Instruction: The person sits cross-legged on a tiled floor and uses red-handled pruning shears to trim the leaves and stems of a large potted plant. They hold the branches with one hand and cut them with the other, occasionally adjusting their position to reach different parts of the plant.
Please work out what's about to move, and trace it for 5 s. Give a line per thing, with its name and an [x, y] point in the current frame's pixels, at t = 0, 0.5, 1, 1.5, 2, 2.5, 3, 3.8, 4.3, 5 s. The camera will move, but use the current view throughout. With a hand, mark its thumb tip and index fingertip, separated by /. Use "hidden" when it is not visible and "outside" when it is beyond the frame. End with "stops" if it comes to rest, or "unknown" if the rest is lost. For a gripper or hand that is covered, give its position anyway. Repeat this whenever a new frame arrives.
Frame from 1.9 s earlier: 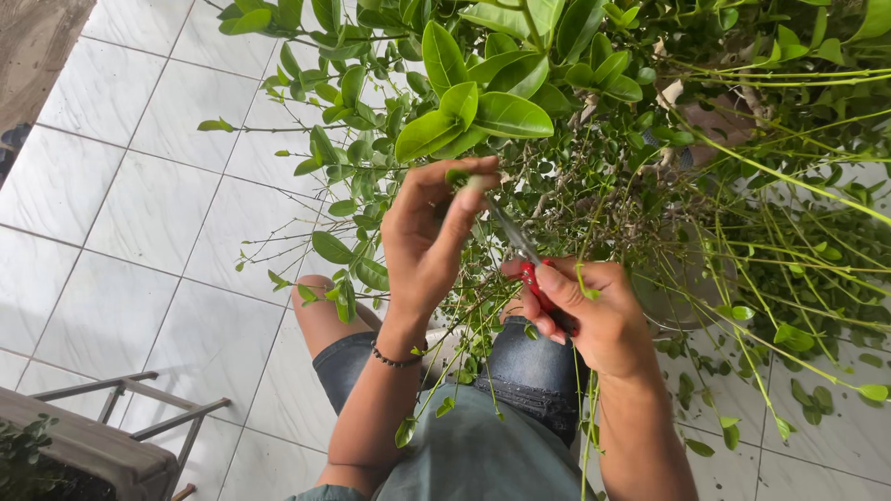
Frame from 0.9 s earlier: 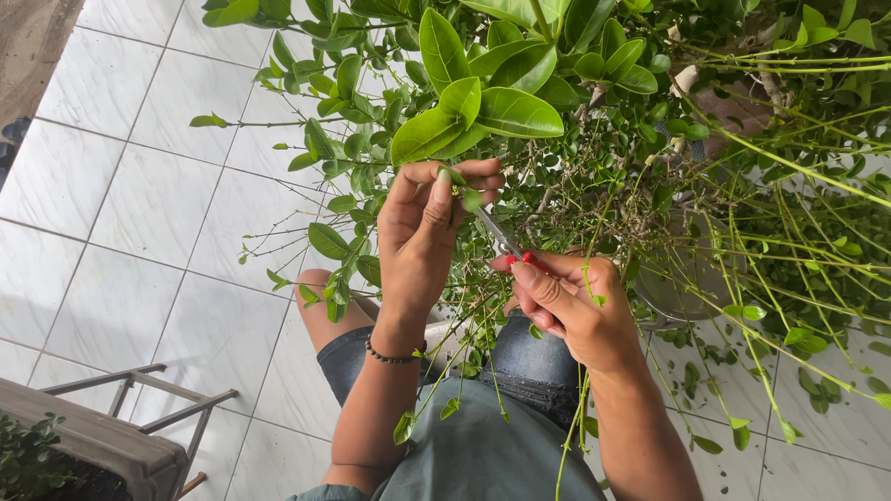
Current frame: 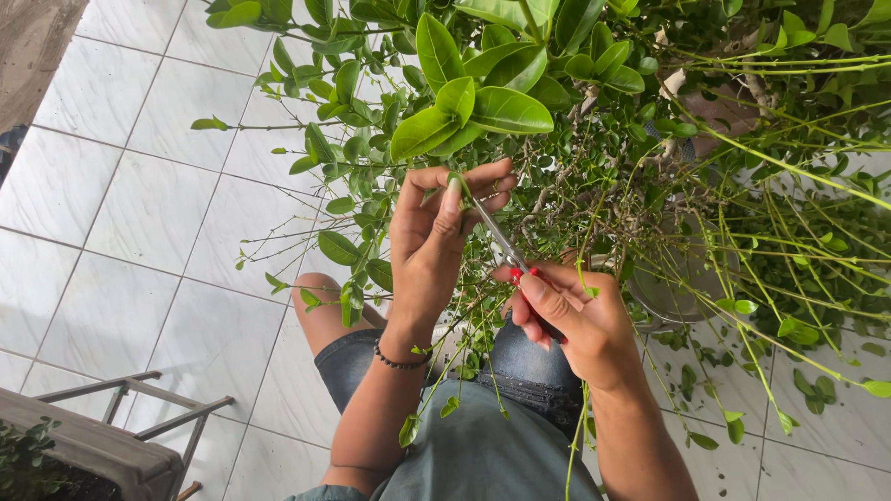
red-handled pruning shears: [522, 271] [542, 274] [547, 347] [490, 248] [488, 240] [499, 248] [500, 241] [499, 241] [504, 241] [499, 235]
small green leaf cutting: [457, 181] [255, 249] hidden hidden hidden hidden hidden hidden hidden hidden
left hand: [454, 190]/[461, 180] [283, 268]/[253, 229] [474, 192]/[451, 179] [450, 172]/[450, 161] [448, 167]/[447, 155] [450, 172]/[452, 154] [454, 172]/[454, 154] [460, 188]/[458, 163] [457, 194]/[459, 167] [455, 195]/[452, 170]
right hand: [530, 281]/[505, 287] [537, 293]/[523, 267] [537, 378]/[523, 311] [510, 241]/[469, 256] [513, 224]/[468, 238] [525, 230]/[477, 247] [526, 221]/[479, 245] [525, 226]/[479, 249] [529, 224]/[480, 248] [506, 225]/[488, 266]

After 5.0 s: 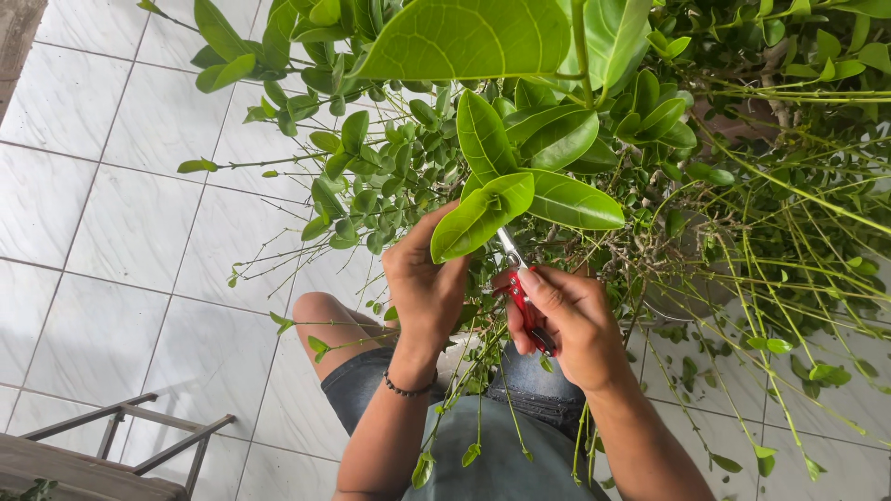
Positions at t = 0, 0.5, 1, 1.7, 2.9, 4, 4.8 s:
red-handled pruning shears: [521, 283] [520, 283] [528, 287] [517, 279] [497, 276] [493, 270] [502, 271]
right hand: [529, 273]/[511, 315] [517, 269]/[505, 323] [524, 283]/[506, 322] [507, 285]/[497, 304] [510, 263]/[489, 298] [512, 260]/[488, 293] [527, 252]/[478, 280]

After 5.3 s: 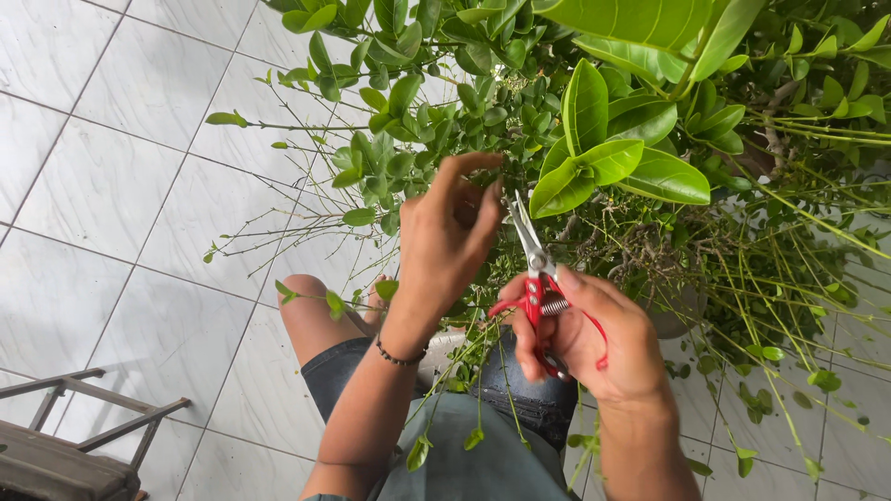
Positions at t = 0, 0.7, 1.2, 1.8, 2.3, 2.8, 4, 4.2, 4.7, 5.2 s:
red-handled pruning shears: [537, 280] [589, 273] [566, 230] [574, 224] [577, 226] [573, 223] [584, 245] [581, 242] [592, 256] [588, 242]
left hand: [498, 189]/[497, 162] [484, 229]/[459, 182] [478, 232]/[462, 180] [473, 229]/[463, 180] [474, 230]/[464, 181] [479, 228]/[465, 183] [496, 210]/[471, 181] stops
right hand: [564, 276]/[503, 292] [588, 289]/[601, 255] [564, 248]/[586, 206] [571, 246]/[595, 200] [570, 240]/[595, 214] [570, 241]/[595, 228] [586, 243]/[607, 217] [590, 237]/[607, 210] [578, 259]/[596, 232] [571, 247]/[580, 230]

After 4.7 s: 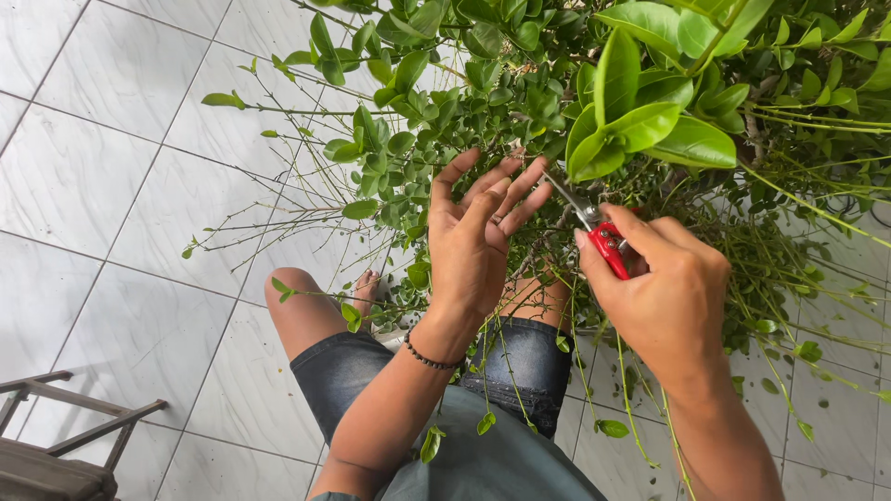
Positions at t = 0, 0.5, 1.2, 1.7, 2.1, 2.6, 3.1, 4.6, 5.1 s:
red-handled pruning shears: [597, 231] [593, 218] [591, 211] [610, 209] [618, 191] [596, 196] [597, 184] [577, 246] [546, 229]
left hand: [501, 185]/[477, 159] [501, 190]/[477, 159] [496, 188]/[471, 158] [515, 163]/[466, 149] [509, 166]/[466, 151] [506, 167]/[466, 150] [505, 167]/[465, 151] [500, 181]/[525, 135] [508, 167]/[518, 136]
right hand: [584, 234]/[601, 207] [578, 222]/[585, 207] [575, 219]/[583, 208] [594, 220]/[609, 178] [617, 212]/[635, 177] [595, 219]/[616, 181] [591, 199]/[664, 207] [597, 239]/[548, 258] [561, 209]/[530, 241]

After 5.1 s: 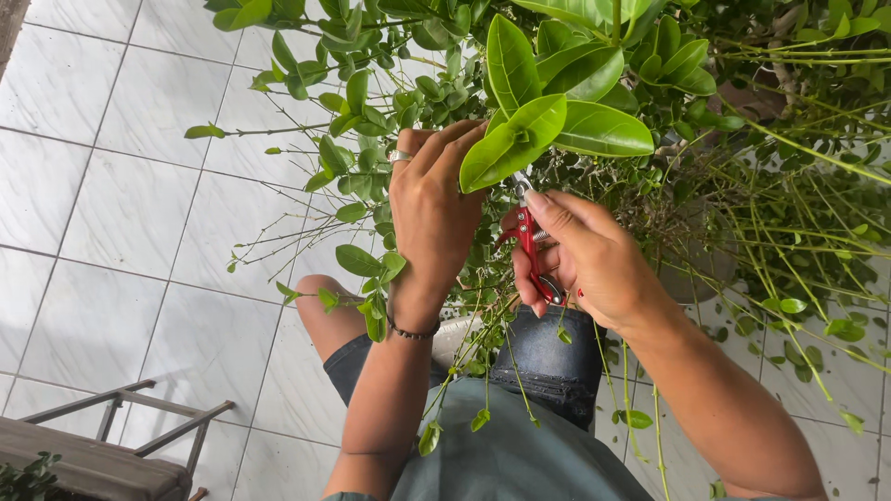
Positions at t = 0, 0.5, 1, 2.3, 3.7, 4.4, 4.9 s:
red-handled pruning shears: [525, 221] [526, 217] [524, 215] [504, 219] [498, 215] [537, 241] [537, 223]
left hand: [484, 159]/[486, 126] [486, 162]/[487, 128] [487, 157]/[475, 74] [459, 134]/[441, 97] [456, 140]/[438, 105] [453, 139]/[443, 94] [451, 141]/[421, 102]
right hand: [538, 199]/[511, 236] [533, 196]/[515, 234] [537, 193]/[505, 226] [517, 201]/[487, 233] [501, 198]/[482, 228] [541, 270]/[529, 269] [522, 242]/[549, 211]

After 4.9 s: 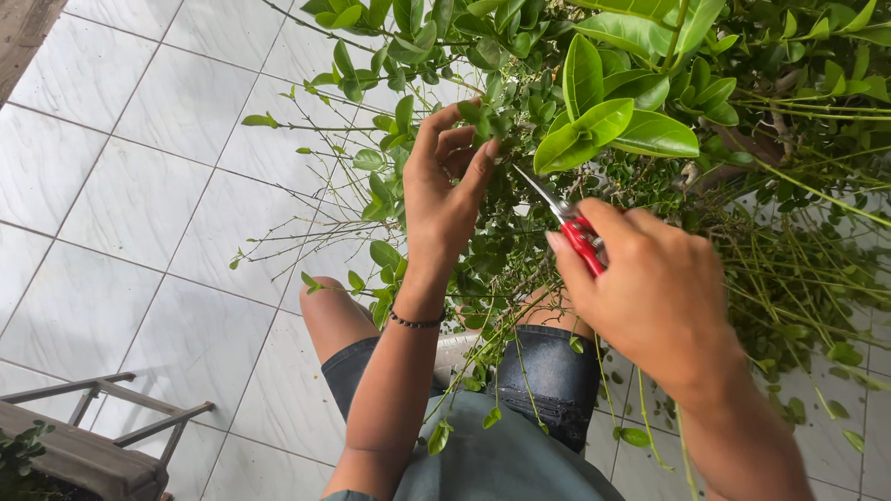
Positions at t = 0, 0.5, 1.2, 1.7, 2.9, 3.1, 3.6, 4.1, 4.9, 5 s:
red-handled pruning shears: [571, 227] [556, 212] [552, 211] [561, 204] [571, 197] [572, 196] [572, 196] [572, 188] stops
left hand: [499, 147]/[475, 111] [490, 154]/[470, 119] [491, 155]/[470, 119] [504, 157]/[473, 101] [499, 157]/[447, 77] [498, 161]/[450, 76] [495, 161]/[454, 75] [495, 149]/[488, 112] [486, 138]/[494, 156] [488, 138]/[486, 168]
right hand: [556, 242]/[582, 218] [543, 221]/[565, 190] [539, 222]/[558, 193] [547, 212]/[561, 185] [559, 213]/[576, 180] [559, 211]/[567, 184] [560, 209]/[567, 185] [559, 199]/[557, 190] [560, 199]/[566, 231] [555, 197]/[547, 215]

